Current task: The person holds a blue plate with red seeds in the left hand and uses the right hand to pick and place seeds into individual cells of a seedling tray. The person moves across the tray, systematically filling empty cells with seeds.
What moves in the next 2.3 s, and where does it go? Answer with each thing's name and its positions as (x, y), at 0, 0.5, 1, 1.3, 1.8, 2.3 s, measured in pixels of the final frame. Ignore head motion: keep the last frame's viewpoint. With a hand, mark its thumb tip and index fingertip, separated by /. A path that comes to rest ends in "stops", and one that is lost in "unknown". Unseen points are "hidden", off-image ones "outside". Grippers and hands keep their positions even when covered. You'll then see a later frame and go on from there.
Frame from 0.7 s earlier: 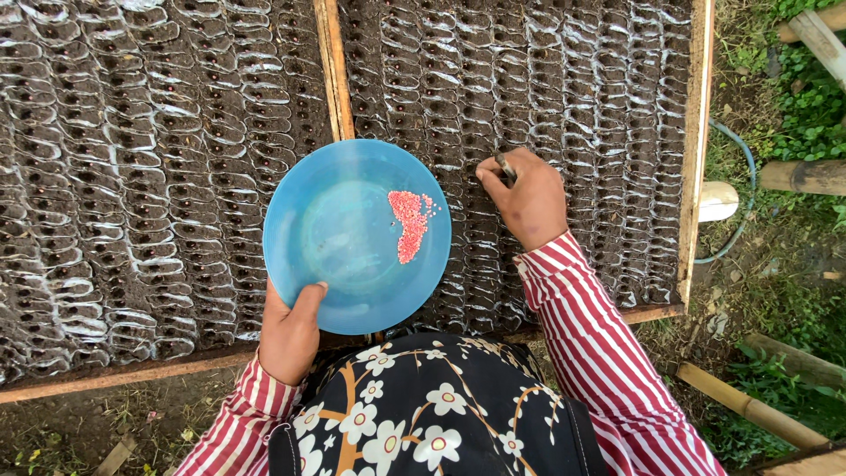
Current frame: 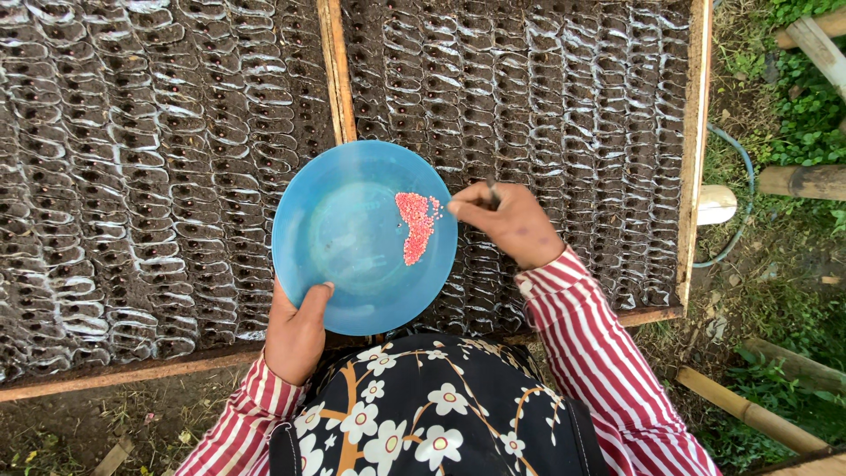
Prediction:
blue plate with red seeds: (365, 237) (364, 234) (368, 231) (366, 231) (369, 223) (370, 220)
thin dark seeding stick: (492, 196) (511, 158) (488, 186) (525, 153) (490, 182) (522, 134)
left hand: (329, 285)/(316, 246) (327, 282)/(316, 244) (330, 280)/(318, 244) (330, 278)/(316, 241) (332, 268)/(317, 229) (331, 268)/(315, 226)
right hand: (451, 205)/(449, 201) (481, 165)/(481, 161) (450, 199)/(449, 198) (480, 156)/(478, 156) (448, 192)/(449, 191) (483, 141)/(479, 142)

